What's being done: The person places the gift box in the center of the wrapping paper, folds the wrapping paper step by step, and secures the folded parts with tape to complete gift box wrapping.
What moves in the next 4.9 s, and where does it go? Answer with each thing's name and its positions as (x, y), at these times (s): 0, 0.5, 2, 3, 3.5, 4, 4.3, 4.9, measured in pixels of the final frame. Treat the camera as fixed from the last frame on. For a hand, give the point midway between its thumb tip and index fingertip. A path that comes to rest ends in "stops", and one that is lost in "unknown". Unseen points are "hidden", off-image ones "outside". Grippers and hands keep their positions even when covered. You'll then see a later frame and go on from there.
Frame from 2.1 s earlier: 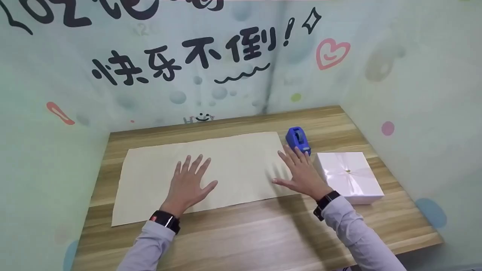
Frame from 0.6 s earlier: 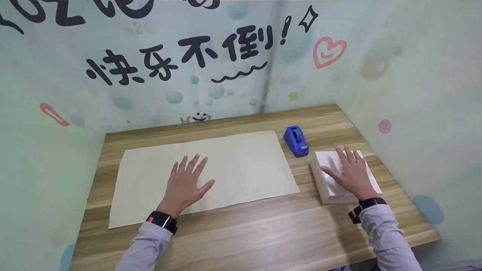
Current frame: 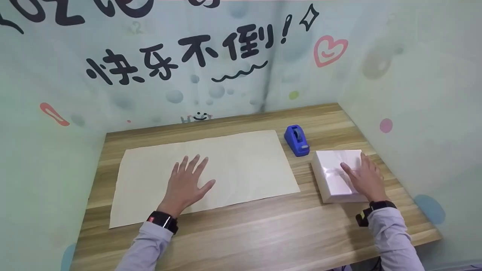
pale pink gift box with ribbon: (343, 175) (343, 175) (344, 174) (322, 166) (283, 168) (262, 175) (253, 175) (223, 161)
right hand: (352, 153) (361, 159) (366, 166) (342, 159) (302, 157) (280, 164) (273, 165) (264, 169)

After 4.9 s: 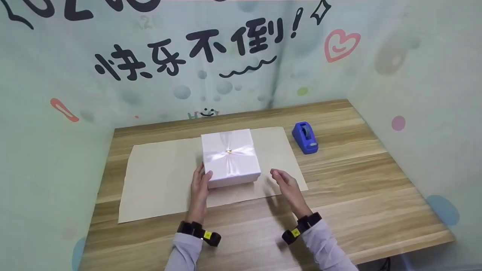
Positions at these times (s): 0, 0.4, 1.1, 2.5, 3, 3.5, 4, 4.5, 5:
pale pink gift box with ribbon: (230, 157) (221, 155) (219, 156) (218, 158) (221, 163) (224, 172) (228, 181) stops
pink and cream wrapping paper: (212, 170) (212, 170) (212, 170) (212, 171) (214, 176) (218, 186) (219, 194) stops
left hand: (205, 161) (197, 158) (194, 160) unknown
right hand: (272, 166) (279, 174) (285, 179) (272, 172) (276, 177) (282, 186) (287, 195) (291, 194) (315, 182)

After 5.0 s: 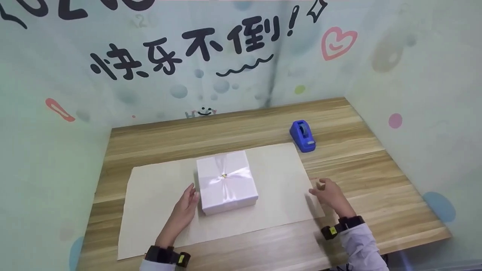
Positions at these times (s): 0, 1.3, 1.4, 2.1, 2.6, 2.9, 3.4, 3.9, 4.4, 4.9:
pink and cream wrapping paper: (218, 196) (218, 196) (219, 195) (207, 201) stops
left hand: (194, 183) (204, 185) (204, 185) (202, 177) (205, 170) stops
right hand: (312, 181) (308, 182) (311, 179) (250, 179) (218, 202) (223, 195) (243, 173) (242, 172) stops

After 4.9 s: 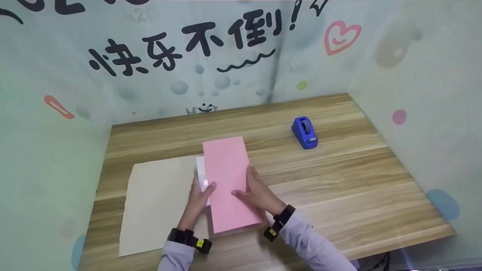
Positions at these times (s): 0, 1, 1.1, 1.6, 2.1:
left hand: (205, 170) (204, 169) (203, 169) (197, 171) (136, 198)
right hand: (240, 172) (232, 179) (229, 181) (215, 191) (215, 191)

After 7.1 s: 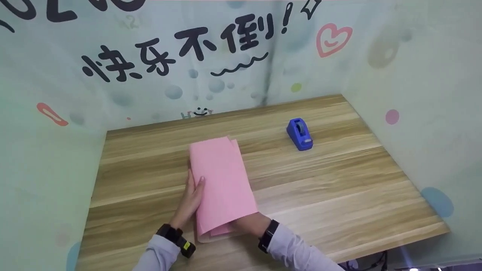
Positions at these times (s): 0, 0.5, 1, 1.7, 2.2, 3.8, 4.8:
left hand: (194, 167) (205, 170) (219, 176) (222, 180) (224, 242) (228, 229) (227, 171)

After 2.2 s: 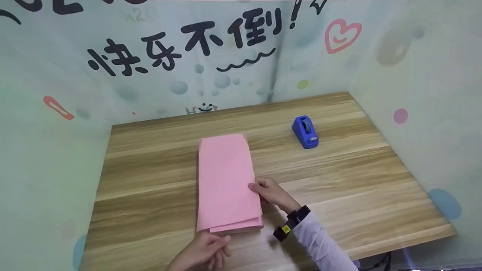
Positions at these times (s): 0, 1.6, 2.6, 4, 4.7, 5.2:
left hand: (228, 238) (232, 226) (231, 168) (235, 170) (236, 172) unknown
right hand: (252, 184) (252, 183) (250, 170) (248, 160) (227, 213) (226, 215)

